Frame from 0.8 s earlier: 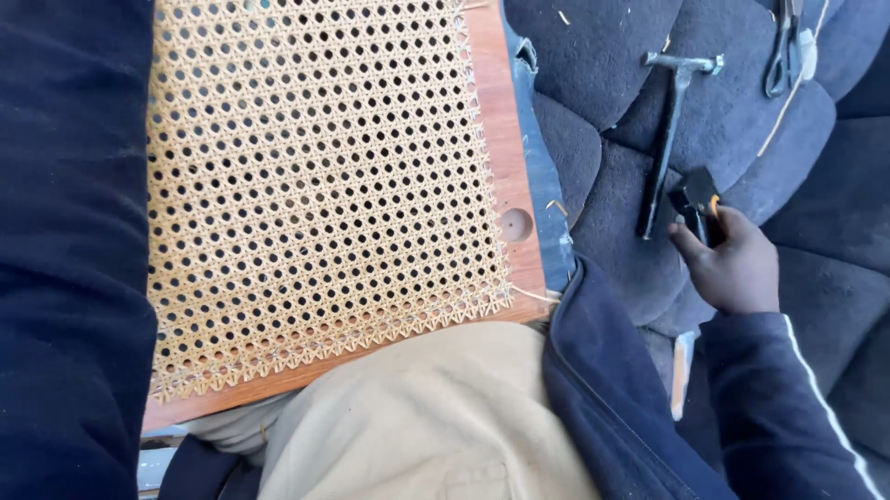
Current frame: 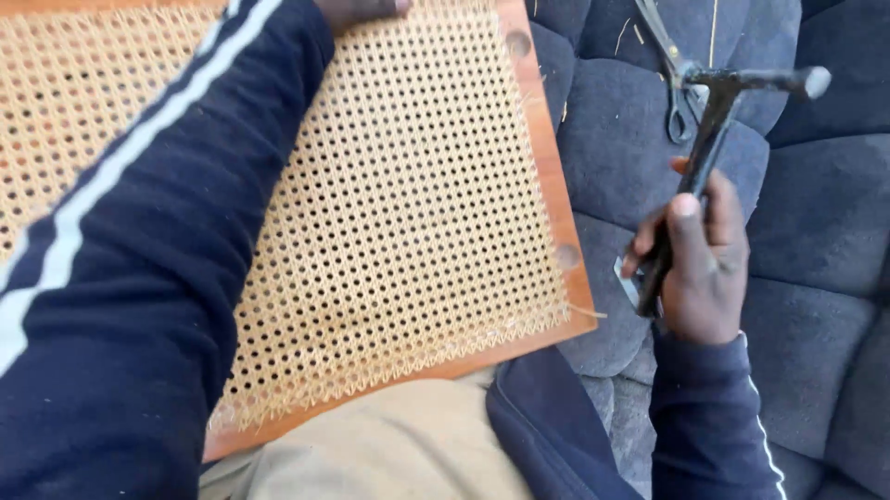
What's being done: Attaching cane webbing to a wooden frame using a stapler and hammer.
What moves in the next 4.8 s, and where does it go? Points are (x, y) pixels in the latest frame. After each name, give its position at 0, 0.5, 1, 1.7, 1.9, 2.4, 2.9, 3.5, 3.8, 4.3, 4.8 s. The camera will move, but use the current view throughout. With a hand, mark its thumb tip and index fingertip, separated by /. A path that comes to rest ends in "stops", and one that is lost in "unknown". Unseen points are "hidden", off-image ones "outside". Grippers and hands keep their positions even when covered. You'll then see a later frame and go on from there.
black metal hammer: (699, 164) (527, 36) outside (534, 75) (593, 17) (608, 49) (552, 84) (549, 110) (560, 122) (562, 126) (665, 127)
wooden frame with cane webbing: hidden (272, 220) (257, 217) (262, 217) (257, 214) (264, 220) (259, 200) (261, 202) (264, 200) (259, 205) (265, 209)
right hand: (674, 192)/(662, 171) (537, 67)/(548, 56) (581, 40)/(582, 37) (550, 97)/(559, 104) (566, 100)/(565, 104) (587, 90)/(594, 114) (559, 123)/(578, 147) (561, 150)/(574, 169) (568, 168)/(580, 185) (573, 168)/(584, 181) (622, 185)/(624, 207)

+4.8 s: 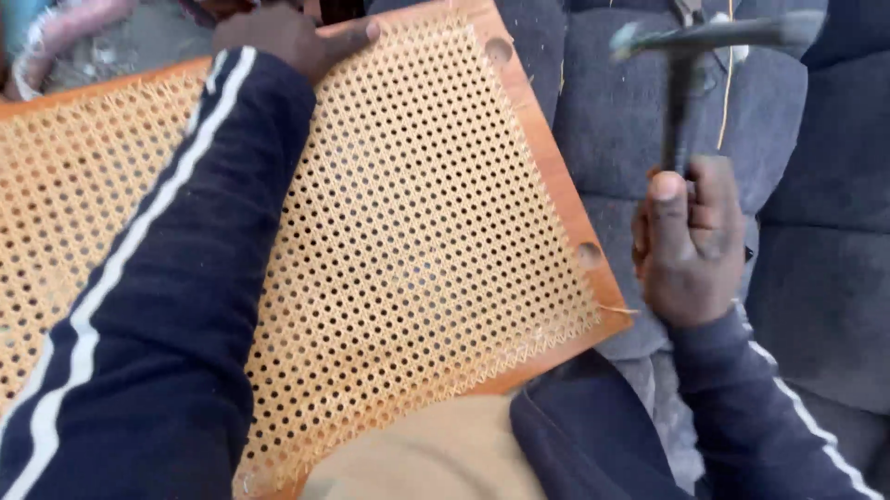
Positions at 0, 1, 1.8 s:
black metal hammer: (679, 122) (584, 241) (724, 243)
wooden frame with cane webbing: (281, 267) (281, 267) (270, 250)
left hand: (374, 32)/(304, 48) (375, 24)/(304, 24) (372, 27)/(301, 53)
right hand: (642, 193)/(648, 211) (611, 260)/(623, 262) (683, 300)/(681, 308)

